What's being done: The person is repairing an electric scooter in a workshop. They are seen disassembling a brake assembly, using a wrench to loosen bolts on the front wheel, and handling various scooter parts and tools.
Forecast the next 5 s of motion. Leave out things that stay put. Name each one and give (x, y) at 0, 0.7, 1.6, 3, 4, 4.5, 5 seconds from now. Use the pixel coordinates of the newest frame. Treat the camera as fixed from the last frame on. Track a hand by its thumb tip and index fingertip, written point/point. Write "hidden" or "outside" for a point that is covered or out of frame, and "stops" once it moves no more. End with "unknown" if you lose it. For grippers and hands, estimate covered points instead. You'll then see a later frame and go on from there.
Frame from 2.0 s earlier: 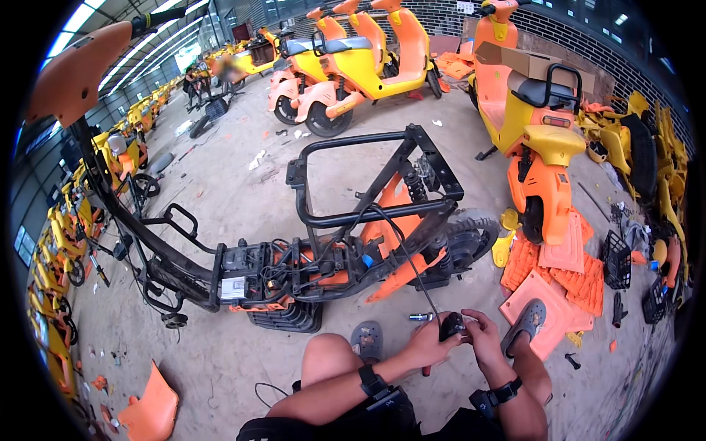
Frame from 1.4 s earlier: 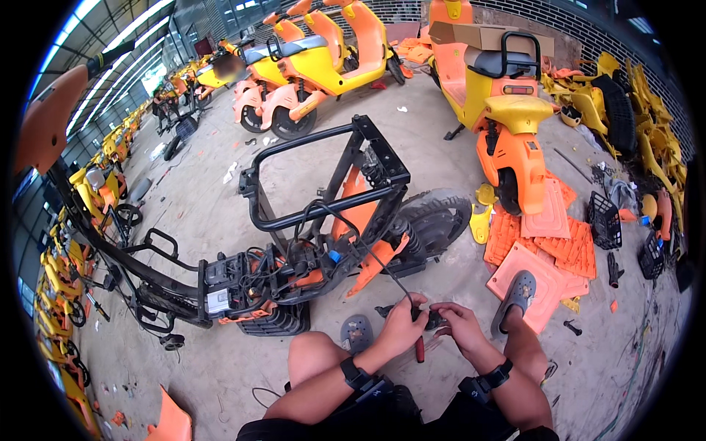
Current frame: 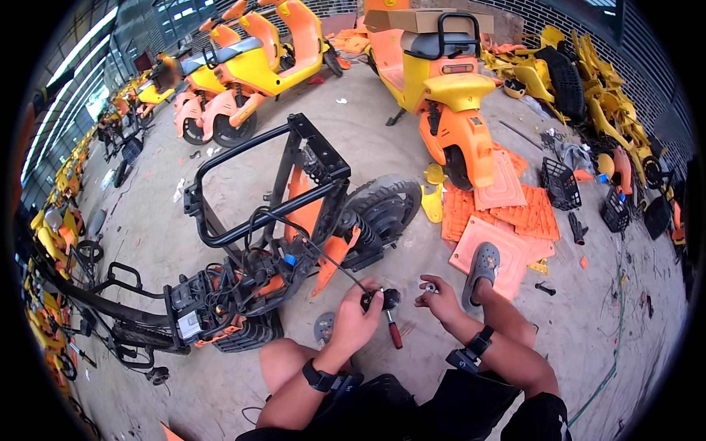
ratchet wrench with red handle: (390, 320) (390, 320) (386, 320) (487, 274) (612, 246) (579, 168) (535, 104)
black brake assembly on a cable: (387, 298) (342, 296) (353, 273) (345, 277) hidden hidden hidden
small silver metal piece: (429, 287) (403, 258) (412, 317) (412, 317) hidden hidden hidden
left hand: (378, 295)/(372, 278) (329, 293)/(311, 267) (333, 285)/(304, 260) (352, 279)/(315, 253) (292, 262)/(282, 248) (300, 275)/(281, 283) (290, 252)/(293, 270)
right hand: (425, 295)/(421, 279) (394, 259)/(403, 253) (388, 334)/(396, 331) (479, 267)/(477, 267) (615, 251)/(614, 250) (630, 334)/(632, 329) (549, 121)/(549, 122)

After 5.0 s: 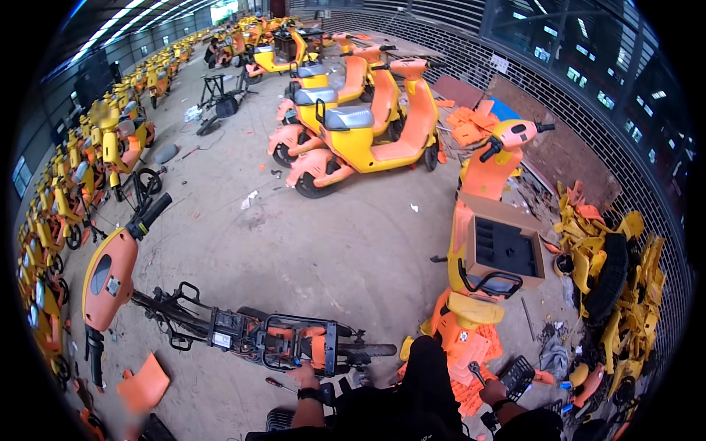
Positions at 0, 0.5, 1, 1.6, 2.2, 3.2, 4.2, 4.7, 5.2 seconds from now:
ratchet wrench with red handle: (482, 380) (436, 335) (396, 294) (375, 319) (378, 317) (371, 321) (385, 322) (383, 330) (381, 324)
left hand: (301, 361)/(299, 367) (321, 371)/(318, 368) (311, 389)/(301, 397) (317, 389)/(314, 391) (316, 391)/(312, 392) (321, 388)/(314, 390) (320, 390)/(316, 391) (319, 386)/(315, 387) (318, 387)/(313, 386)
right hand: (484, 391)/(487, 388) (454, 320)/(460, 318) (401, 298)/(400, 296) (379, 320)/(382, 324) (382, 319)/(384, 320) (383, 325)/(384, 326) (396, 322)/(390, 321) (397, 334)/(398, 334) (389, 324)/(387, 323)

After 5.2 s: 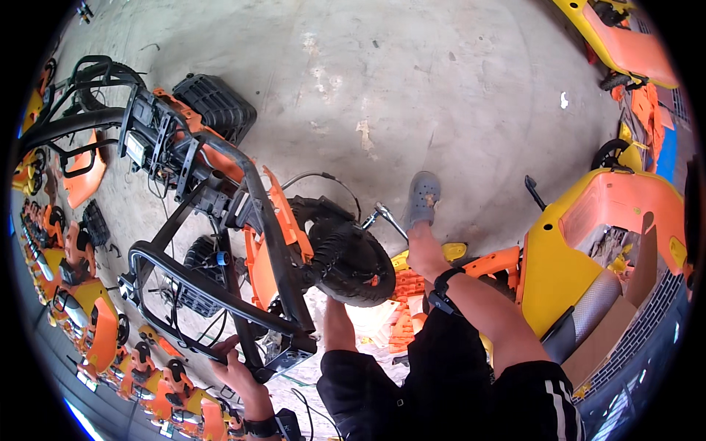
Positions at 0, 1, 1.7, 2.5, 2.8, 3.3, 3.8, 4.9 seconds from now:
ratchet wrench with red handle: (403, 233) (404, 234) (411, 231) (408, 233) (395, 216) (401, 235) (407, 227) (402, 216)
left hand: (233, 352)/(226, 343) (227, 345)/(222, 341) (232, 343)/(231, 341) (227, 359)/(220, 359) (216, 370)/(208, 366) (231, 348)/(225, 347) (229, 358)/(227, 355) (223, 358)/(218, 353)
right hand: (414, 247)/(413, 238) (415, 249)/(419, 248) (420, 246)/(426, 244) (415, 239)/(420, 237) (398, 220)/(402, 219) (409, 257)/(416, 249) (413, 232)/(415, 231) (408, 229)/(410, 225)

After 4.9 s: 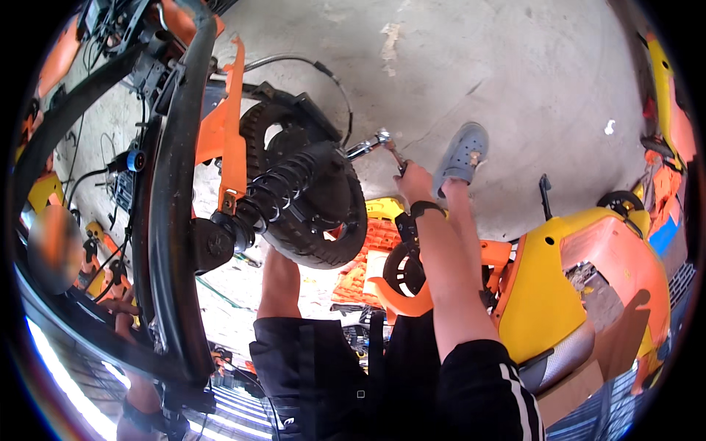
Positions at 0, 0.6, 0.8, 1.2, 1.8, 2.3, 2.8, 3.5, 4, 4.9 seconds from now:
ratchet wrench with red handle: (398, 159) (399, 175) (398, 179) (459, 146) hidden (451, 184) (408, 165) (398, 171) (401, 177) (399, 168)
left hand: (130, 314)/(124, 305) (163, 280)/(154, 271) (168, 269)/(159, 263) (152, 266)/(138, 258) (152, 269)/(138, 259) (155, 270)/(146, 262) (144, 287)/(139, 282) (146, 288)/(143, 283) (145, 291)/(142, 290) (144, 302)/(140, 299)
right hand: (400, 178)/(405, 173) (399, 202)/(400, 204) (392, 199)/(395, 203) (439, 163)/(449, 177) unknown

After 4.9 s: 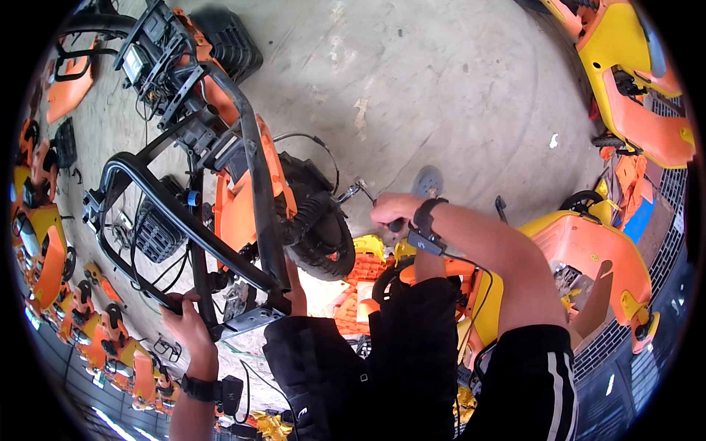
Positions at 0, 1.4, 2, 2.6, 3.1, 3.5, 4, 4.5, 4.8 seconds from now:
ratchet wrench with red handle: (374, 202) (379, 216) (381, 213) (378, 208) (385, 217) (370, 195) (377, 198) (393, 231) (352, 294)
left hand: (186, 301)/(183, 299) (185, 306)/(177, 299) (182, 303)/(176, 299) (172, 307)/(164, 296) (172, 307)/(167, 296) (171, 311)/(170, 302) (171, 314)/(170, 306) (189, 318)/(171, 307) (285, 341)/(282, 329)
right hand: (383, 225)/(387, 230) (387, 238)/(390, 234) (382, 232)/(385, 232) (382, 222)/(387, 218) (383, 228)/(387, 228) (365, 205)/(368, 199) (371, 201)/(373, 200) (384, 214)/(385, 222) (343, 298)/(349, 291)

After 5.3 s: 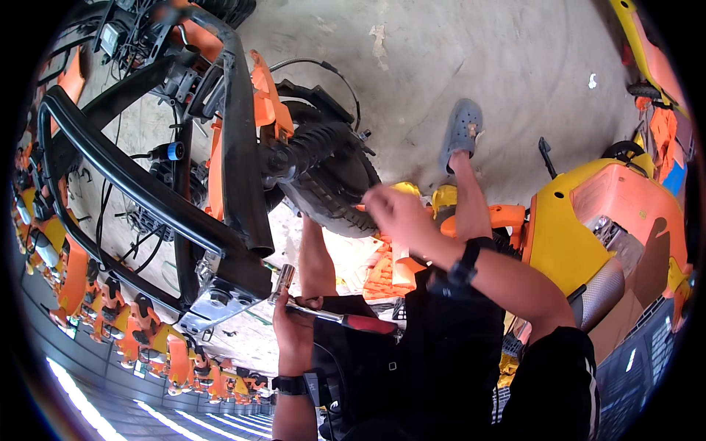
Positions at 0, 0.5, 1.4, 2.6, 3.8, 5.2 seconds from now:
ratchet wrench with red handle: (336, 319) (325, 324) stops
right hand: (373, 202)/(373, 199) (358, 131)/(365, 131) (364, 131)/(370, 136) (365, 133)/(373, 146) (363, 129)/(367, 127) (389, 142)/(388, 134)

